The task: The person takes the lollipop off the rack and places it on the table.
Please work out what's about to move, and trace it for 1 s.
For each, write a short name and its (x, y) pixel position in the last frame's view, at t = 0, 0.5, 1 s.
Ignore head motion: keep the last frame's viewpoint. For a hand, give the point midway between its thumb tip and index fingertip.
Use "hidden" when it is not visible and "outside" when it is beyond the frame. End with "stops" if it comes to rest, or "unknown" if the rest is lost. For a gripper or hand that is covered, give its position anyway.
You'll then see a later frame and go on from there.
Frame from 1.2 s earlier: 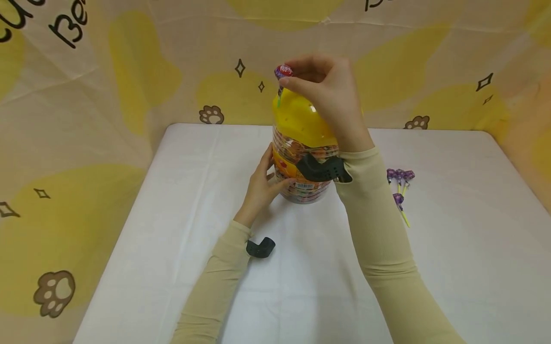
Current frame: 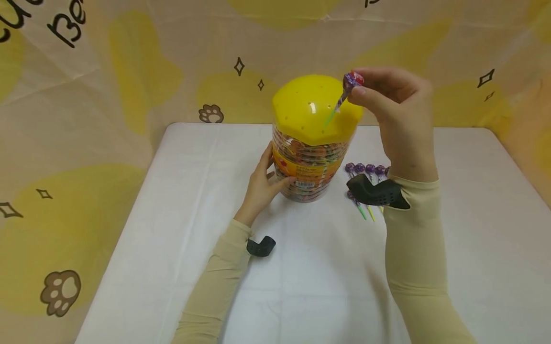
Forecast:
purple lollipop with green stick: (349, 86) (384, 126) hidden
right hand: (351, 80) (388, 120) unknown

